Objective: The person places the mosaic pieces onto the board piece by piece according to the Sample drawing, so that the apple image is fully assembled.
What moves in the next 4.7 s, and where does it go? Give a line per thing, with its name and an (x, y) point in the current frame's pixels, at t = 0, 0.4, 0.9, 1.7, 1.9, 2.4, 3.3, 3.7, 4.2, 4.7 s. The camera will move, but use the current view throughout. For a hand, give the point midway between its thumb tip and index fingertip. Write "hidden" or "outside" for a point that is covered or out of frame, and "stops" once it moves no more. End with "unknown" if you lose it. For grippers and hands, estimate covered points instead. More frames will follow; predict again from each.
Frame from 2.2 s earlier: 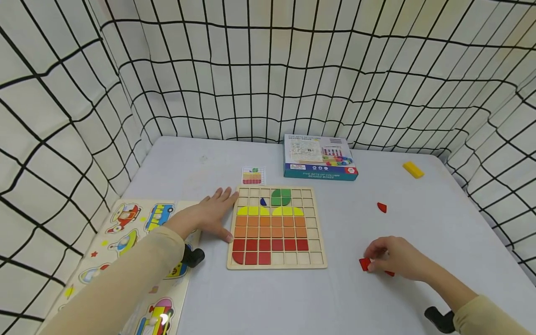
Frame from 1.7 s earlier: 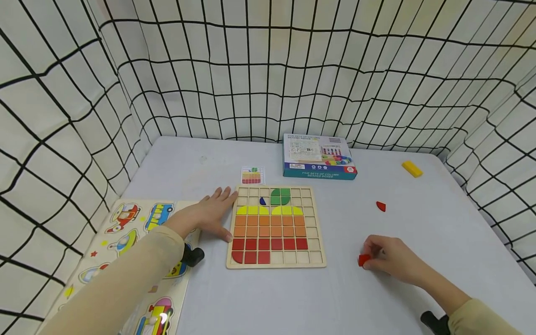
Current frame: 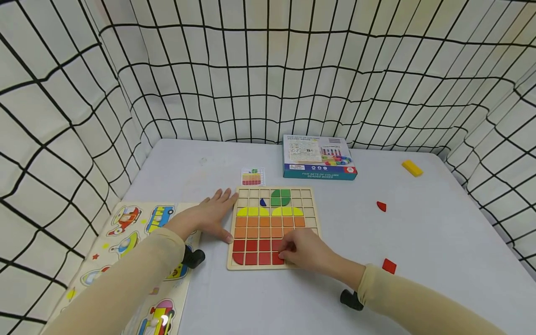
red square mosaic tile: (389, 266) (389, 266) (388, 265) (388, 264) (388, 263) (336, 248) (291, 257) stops
right hand: (269, 255) (273, 252) (320, 241) (375, 265) (373, 265) (324, 246) (282, 251) (284, 253) (291, 246) (344, 203)

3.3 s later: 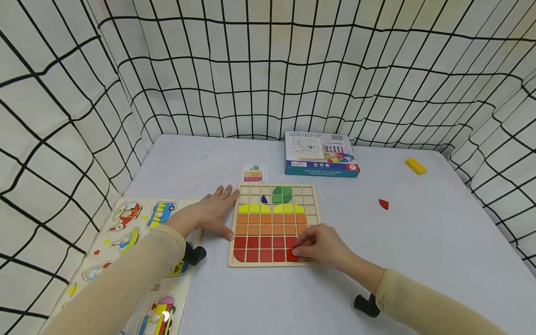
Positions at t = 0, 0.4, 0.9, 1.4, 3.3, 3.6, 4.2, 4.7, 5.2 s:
red quarter-circle mosaic tile: (384, 204) (384, 204) (384, 204) hidden (352, 205) (352, 205) (328, 222) (306, 254) (305, 253)
right hand: (283, 248) (286, 250) (292, 244) (346, 201) (338, 203) (340, 200) (316, 216) (297, 246) (297, 248)

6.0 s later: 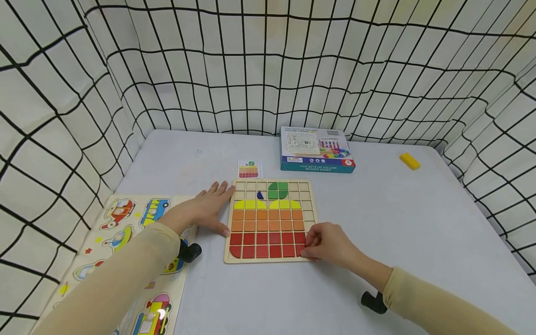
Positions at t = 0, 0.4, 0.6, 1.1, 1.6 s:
left hand: (224, 209) (224, 209) (225, 209) (223, 192) (209, 134)
right hand: (294, 248) (302, 242) (314, 227) (345, 189) (373, 143)

